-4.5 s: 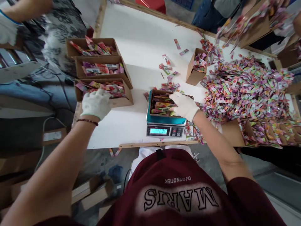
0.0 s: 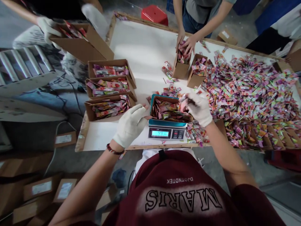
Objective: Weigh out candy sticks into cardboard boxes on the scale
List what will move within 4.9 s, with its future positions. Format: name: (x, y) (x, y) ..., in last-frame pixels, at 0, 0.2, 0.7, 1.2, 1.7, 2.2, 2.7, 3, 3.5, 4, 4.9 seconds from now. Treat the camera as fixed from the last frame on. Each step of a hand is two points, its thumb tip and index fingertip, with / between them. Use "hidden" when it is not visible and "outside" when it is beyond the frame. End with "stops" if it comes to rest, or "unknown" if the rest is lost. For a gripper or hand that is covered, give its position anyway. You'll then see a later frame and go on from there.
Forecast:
cardboard box of candy sticks: (227, 133) (227, 133) (227, 133) (227, 133) (227, 133) (227, 133) (227, 133) (227, 133) (207, 132) stops
left hand: (149, 116)/(150, 111) (153, 110)/(155, 104) (151, 112)/(153, 105) (152, 112)/(153, 111) (153, 115)/(155, 112) (152, 113)/(153, 112) (157, 114)/(158, 111) (165, 115)/(166, 111) (148, 110)/(148, 107) (157, 112)/(160, 110) (164, 111)/(165, 110)

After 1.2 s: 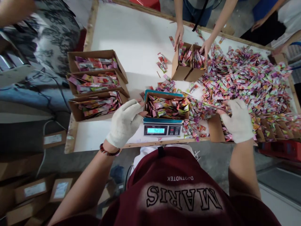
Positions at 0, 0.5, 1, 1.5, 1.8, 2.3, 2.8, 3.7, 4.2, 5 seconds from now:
cardboard box of candy sticks: (167, 107) (167, 107) (167, 107) (167, 107) (167, 107) (167, 107) (167, 107) (167, 107) (162, 110) (96, 108)
cardboard box of candy sticks: (220, 129) (220, 129) (220, 129) (220, 129) (220, 129) (203, 127) (203, 126) (205, 128) (203, 126) (164, 105)
left hand: (144, 112)/(146, 109) (145, 114)/(148, 111) (145, 113)/(145, 111) (151, 113)/(152, 110) (159, 114)/(160, 109) (139, 109)/(140, 106) (150, 111)/(153, 109) (158, 110)/(159, 108) (157, 125)/(160, 126) (106, 117)/(108, 119)
right hand: (217, 110)/(217, 104) (181, 99)/(180, 101) (196, 109)/(202, 107) (190, 112)/(191, 114) (223, 98)/(219, 101) (203, 132)/(203, 126) (204, 131)/(205, 125) (224, 94)/(225, 90) (205, 131)/(201, 126) (187, 112)/(183, 110)

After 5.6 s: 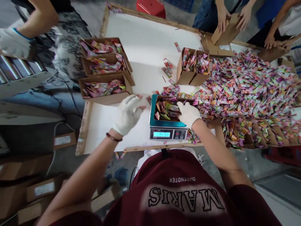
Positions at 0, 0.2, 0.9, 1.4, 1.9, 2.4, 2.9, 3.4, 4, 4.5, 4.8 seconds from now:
cardboard box of candy sticks: (174, 110) (174, 112) (176, 111) (176, 109) (128, 111) (107, 99) (106, 103) stops
cardboard box of candy sticks: (220, 132) (220, 132) (220, 132) (224, 133) (223, 132) (178, 110) stops
left hand: (143, 106)/(141, 99) (156, 120)/(156, 109) (145, 121)/(144, 112) (178, 125)/(180, 119) (132, 127)/(135, 126) (114, 107)/(111, 112) (139, 127)/(138, 122) (137, 129)/(136, 123) (153, 119)/(158, 110) (148, 123)/(150, 117) (138, 126)/(137, 120)
right hand: (179, 114)/(179, 105) (184, 110)/(179, 109) (201, 114)/(201, 109) (209, 116)/(209, 115) (222, 132)/(223, 132) (183, 120)/(178, 119) (199, 114)/(197, 112) (177, 112)/(179, 105) (223, 102)/(220, 110) (220, 107)/(219, 103) (189, 113)/(187, 113)

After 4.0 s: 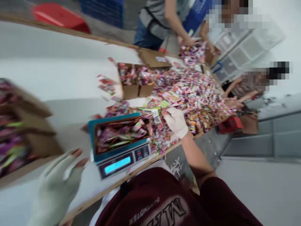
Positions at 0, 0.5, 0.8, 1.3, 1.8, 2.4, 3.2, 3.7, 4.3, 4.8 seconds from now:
cardboard box of candy sticks: (122, 135) (122, 135) (122, 135) (122, 135) (122, 135) (122, 135) (126, 134) (110, 143) outside outside
cardboard box of candy sticks: (183, 134) (183, 134) (183, 134) (183, 134) (183, 134) (183, 134) (183, 134) (188, 129) (163, 119) (120, 137)
left hand: (85, 162)/(88, 148) (78, 171)/(80, 160) (57, 184)/(56, 175) (57, 188)/(55, 179) (83, 166)/(82, 157) (69, 176)/(67, 166) (106, 155)/(106, 146) (105, 163)/(113, 158) outside/(6, 223) outside
right hand: (162, 112)/(164, 119) (163, 116)/(161, 112) (135, 133)/(134, 134) (131, 131)/(136, 134) (139, 127)/(144, 128) (165, 115)/(164, 109) (144, 121)/(144, 121) (183, 121)/(185, 117) (173, 130)/(172, 129) (141, 144)/(138, 142)

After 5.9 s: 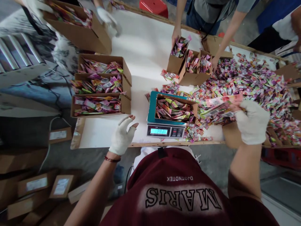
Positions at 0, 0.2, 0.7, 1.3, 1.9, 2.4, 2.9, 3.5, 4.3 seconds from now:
cardboard box of candy sticks: (175, 109) (175, 109) (175, 109) (177, 109) (172, 115) (131, 133) (105, 140) (98, 101) (99, 104)
cardboard box of candy sticks: (236, 135) (236, 135) (236, 135) (233, 124) (231, 118) (175, 106) stops
left hand: (136, 124)/(135, 119) (136, 120)/(136, 114) (143, 116)/(144, 110) (182, 118)/(181, 111) (172, 127)/(174, 125) (135, 149)/(139, 146) (111, 154)/(120, 150) (106, 108)/(107, 111) (134, 126)/(134, 122)
right hand: (231, 107)/(230, 106) (220, 111)/(220, 103) (202, 113)/(197, 114) unknown

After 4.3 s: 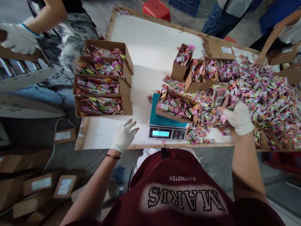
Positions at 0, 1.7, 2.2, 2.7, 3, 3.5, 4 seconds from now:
cardboard box of candy sticks: (177, 107) (178, 108) (154, 123) (133, 135) (120, 143) (120, 142) (108, 122)
cardboard box of candy sticks: (195, 75) hidden (182, 92) (174, 99) stops
left hand: (137, 128)/(137, 124) (169, 112)/(171, 107) (152, 138)/(158, 137) unknown

